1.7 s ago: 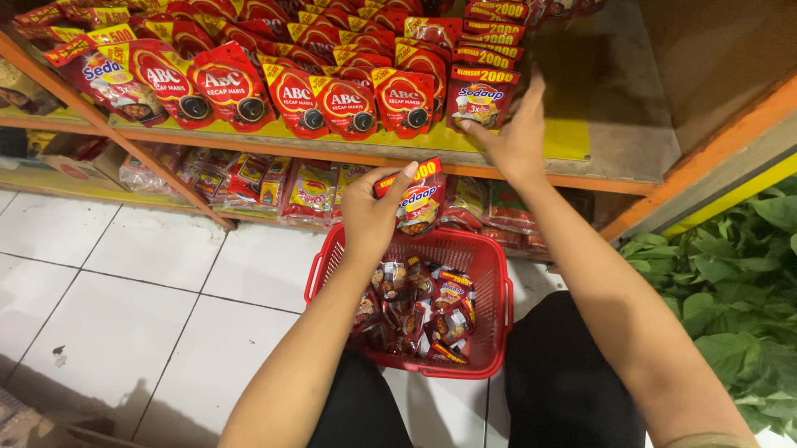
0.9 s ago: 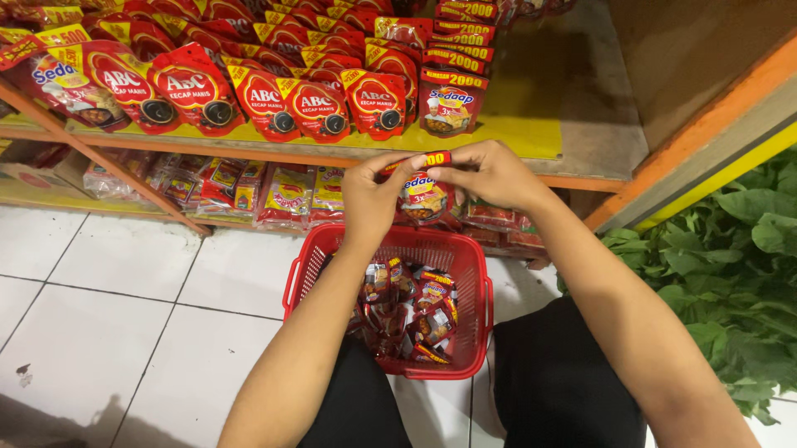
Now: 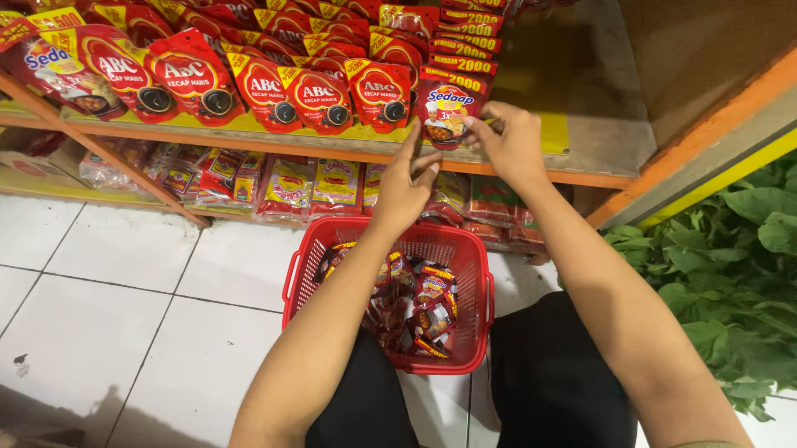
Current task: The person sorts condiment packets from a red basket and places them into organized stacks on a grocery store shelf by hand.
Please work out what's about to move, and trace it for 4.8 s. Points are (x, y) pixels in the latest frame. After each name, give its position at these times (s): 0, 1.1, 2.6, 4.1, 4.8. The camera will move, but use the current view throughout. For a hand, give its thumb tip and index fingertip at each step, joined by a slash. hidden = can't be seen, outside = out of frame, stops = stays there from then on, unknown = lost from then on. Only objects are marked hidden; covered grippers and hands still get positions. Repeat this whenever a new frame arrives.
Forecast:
left hand: (434, 168)/(415, 122) (353, 261)/(356, 237) (334, 318)/(311, 294) (344, 331)/(340, 327) (331, 330)/(342, 320)
right hand: (466, 121)/(469, 121) (450, 222)/(468, 217) (333, 298)/(332, 291) (340, 313)/(356, 297) (349, 315)/(359, 300)

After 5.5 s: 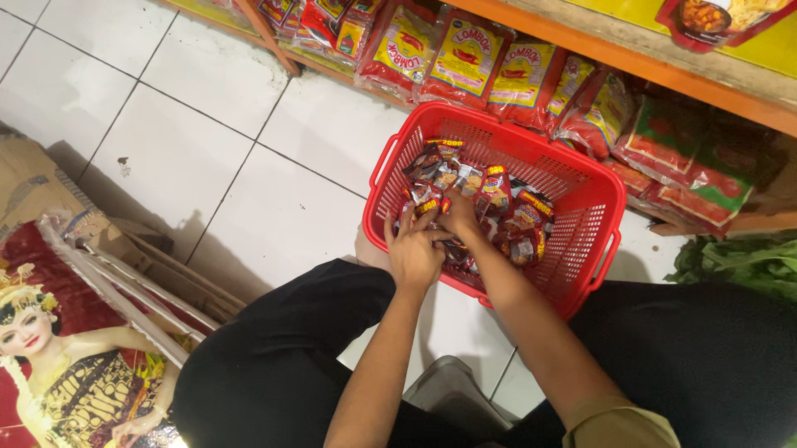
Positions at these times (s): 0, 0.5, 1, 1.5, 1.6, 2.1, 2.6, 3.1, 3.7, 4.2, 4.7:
red Sedaap sauce pouch: hidden (473, 179) (720, 259) outside outside (787, 212) (757, 190) outside outside outside outside
red Sedaap sauce pouch: hidden hidden (575, 159) (741, 148) (739, 140) (709, 127) (695, 108) (717, 111) (745, 126) (755, 92) (739, 106)
left hand: (437, 245)/(452, 235) (447, 228)/(453, 218) (572, 135)/(562, 127) outside/(777, 113) (782, 127)/(771, 111) (746, 86)/(723, 75) (740, 70)/(708, 54) (794, 56)/(754, 55) outside outside (793, 51)/(784, 32)
right hand: (437, 216)/(443, 198) (478, 171)/(485, 161) (726, 215)/(727, 189) outside outside (787, 166)/outside (745, 150)/(754, 123) outside outside outside outside

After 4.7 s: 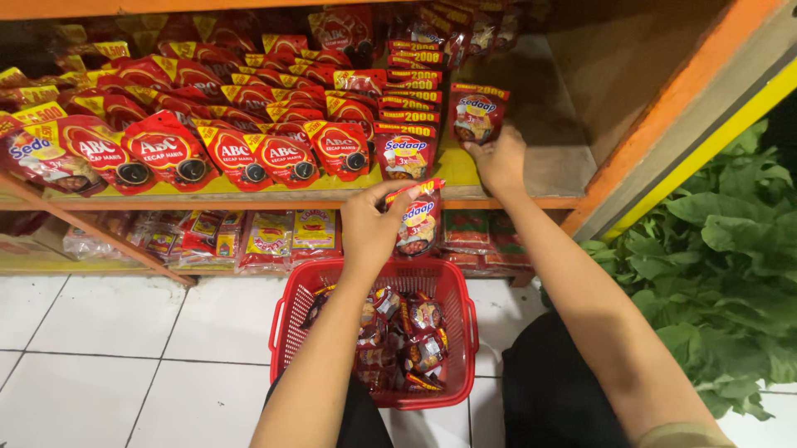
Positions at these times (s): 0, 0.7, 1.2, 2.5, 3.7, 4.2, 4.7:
red Sedaap sauce pouch: (477, 115) (485, 75) stops
red Sedaap sauce pouch: (416, 219) (410, 211) (425, 210) (487, 195) (466, 129) (468, 111) (458, 93)
red Sedaap sauce pouch: hidden hidden hidden (450, 224) (431, 188) stops
left hand: (416, 191)/(412, 183) (406, 182)/(403, 176) (427, 179)/(411, 185) (460, 190)/(445, 177) (424, 173)/(416, 161) (433, 169)/(426, 159) (433, 170)/(428, 160)
right hand: (466, 145)/(489, 133) (452, 151)/(457, 130) (442, 221)/(447, 206) (503, 184)/(500, 183) (475, 142)/(482, 135) (462, 138)/(479, 123) (456, 118)/(473, 98)

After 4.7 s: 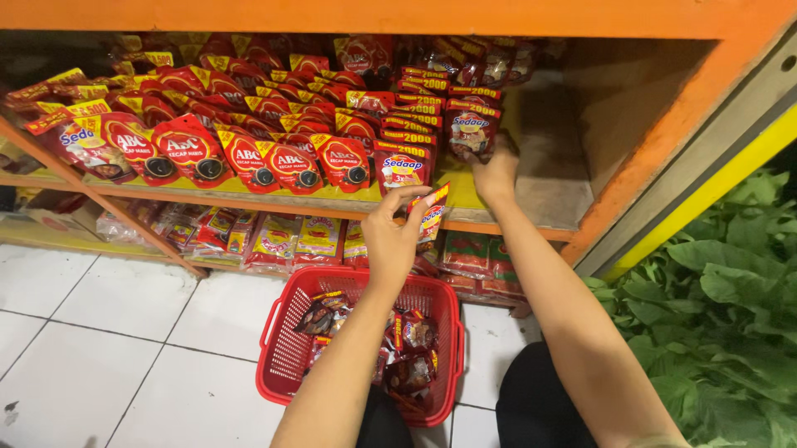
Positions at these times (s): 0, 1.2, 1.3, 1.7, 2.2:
red Sedaap sauce pouch: (430, 218) (431, 206) (422, 200) (410, 187) (430, 193)
left hand: (429, 199)/(426, 190) (416, 206)/(416, 202) (405, 200)/(404, 199) (388, 190)/(389, 190) (406, 195)/(407, 191)
right hand: (468, 154)/(486, 138) (453, 201)/(450, 202) (448, 212)/(447, 207) (448, 221)/(444, 217) (453, 196)/(446, 196)

